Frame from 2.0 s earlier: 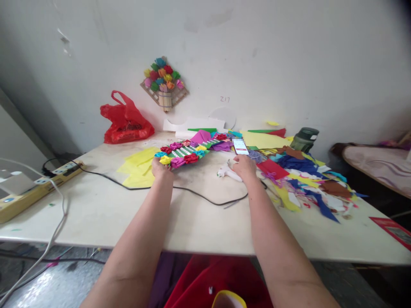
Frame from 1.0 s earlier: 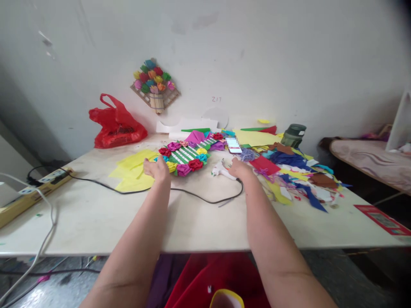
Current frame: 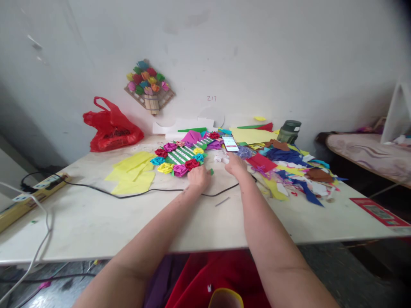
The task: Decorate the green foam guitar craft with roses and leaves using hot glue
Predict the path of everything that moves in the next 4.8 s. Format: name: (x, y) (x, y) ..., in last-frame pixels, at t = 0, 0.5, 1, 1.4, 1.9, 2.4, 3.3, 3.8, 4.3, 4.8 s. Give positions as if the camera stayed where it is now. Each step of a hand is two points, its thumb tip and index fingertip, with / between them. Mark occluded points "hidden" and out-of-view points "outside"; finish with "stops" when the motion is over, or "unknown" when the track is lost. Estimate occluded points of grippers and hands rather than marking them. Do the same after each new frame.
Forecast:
white hot glue gun: (222, 158) (222, 158) (225, 150) (224, 147) (225, 147) (225, 141) (216, 145) (218, 149) (218, 147) (222, 146)
small green leaf: (211, 172) (212, 169) (207, 163) (211, 168) (211, 169) (206, 158) (201, 160) (207, 165) (206, 162) (198, 159)
left hand: (210, 171)/(206, 173) (211, 170)/(209, 173) (209, 164)/(202, 165) (212, 168)/(206, 169) (213, 170)/(207, 171) (206, 159)/(207, 164) (200, 158)/(200, 163) (211, 167)/(206, 170) (206, 162)/(203, 167) (198, 159)/(195, 162)
right hand: (228, 165)/(227, 155) (229, 164)/(228, 154) (222, 159)/(225, 155) (216, 157)/(218, 155) (216, 158)/(216, 155) (214, 150)/(213, 146) (207, 155)/(207, 152) (208, 162)/(208, 155) (208, 158)/(210, 152) (215, 152)/(216, 155)

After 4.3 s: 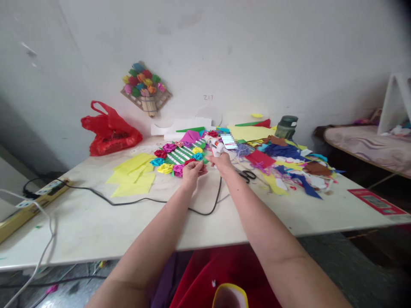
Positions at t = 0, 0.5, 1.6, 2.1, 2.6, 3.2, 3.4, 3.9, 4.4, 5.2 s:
white hot glue gun: (216, 145) (220, 144) (220, 154) (220, 154) (220, 154) (222, 149) (220, 155) (215, 163) hidden hidden
small green leaf: (205, 161) (197, 158) (195, 157) (195, 158) (195, 158) (192, 155) (190, 154) (192, 153) (194, 154) (197, 157)
left hand: (204, 160)/(202, 165) (197, 158)/(195, 162) (194, 157)/(191, 162) (195, 157)/(191, 162) (195, 158)/(191, 162) (192, 156)/(190, 160) (189, 155)/(188, 159) (192, 156)/(192, 159) (193, 156)/(193, 161) (197, 163)/(198, 163)
right hand: (207, 157)/(209, 151) (214, 150)/(214, 153) (215, 159)/(218, 163) (214, 159)/(220, 164) (214, 159)/(220, 163) (216, 155)/(220, 158) (216, 161)/(221, 158) (217, 167)/(219, 162) (206, 156)/(205, 155) (197, 160)/(196, 162)

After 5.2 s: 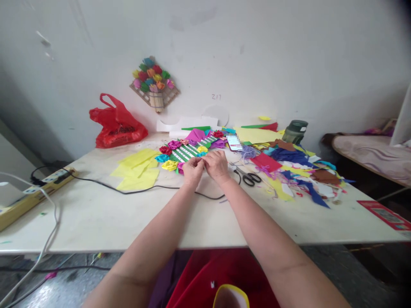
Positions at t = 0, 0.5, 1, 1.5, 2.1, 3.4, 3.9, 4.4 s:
small green leaf: (202, 156) (202, 155) (212, 152) (211, 152) (213, 152) (214, 152) (211, 151) (211, 154)
left hand: (203, 162)/(203, 162) (202, 161)/(204, 160) (173, 153)/(173, 150) unknown
right hand: (202, 159)/(201, 161) (204, 158)/(202, 158) (217, 151)/(213, 150) (216, 153)/(213, 151) (217, 152)/(213, 150) (220, 152)/(217, 149) (217, 152)/(215, 150) (217, 154)/(214, 153)

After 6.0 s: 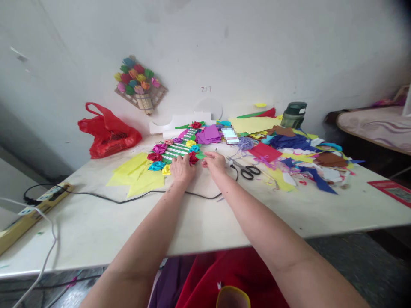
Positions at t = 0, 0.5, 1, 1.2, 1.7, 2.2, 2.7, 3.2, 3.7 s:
small green leaf: (200, 156) (198, 158) (194, 163) (193, 163) (192, 164) (193, 164) (193, 164) hidden hidden
right hand: (204, 158)/(203, 154) (199, 159)/(200, 159) (196, 164)/(194, 163) (197, 164)/(194, 163) (196, 164)/(192, 163) (195, 164)/(193, 165) (196, 161)/(199, 164) (196, 164)/(197, 163) (194, 166)/(193, 167)

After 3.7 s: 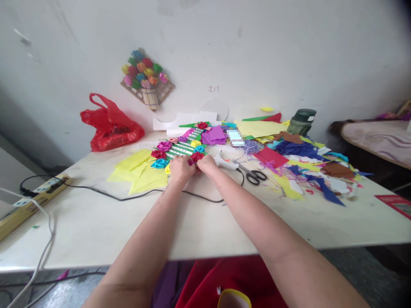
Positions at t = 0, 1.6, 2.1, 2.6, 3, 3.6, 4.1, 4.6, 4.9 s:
green foam guitar craft with roses: (182, 148) (181, 151) (181, 151) (181, 151) (183, 149) (182, 150) (182, 151) (181, 148) (180, 138)
small green leaf: hidden (198, 166) (198, 166) (199, 165) (202, 167) (202, 167) (201, 167) (201, 161) (203, 159)
left hand: (192, 164)/(192, 163) (155, 157)/(151, 154) unknown
right hand: (198, 166)/(197, 167) (197, 165)/(198, 171) (204, 168)/(201, 171) (202, 170)/(200, 171) (204, 162)/(202, 167) (203, 167)/(200, 169) (200, 167)/(198, 170) (204, 155)/(202, 164) (204, 155)/(201, 156)

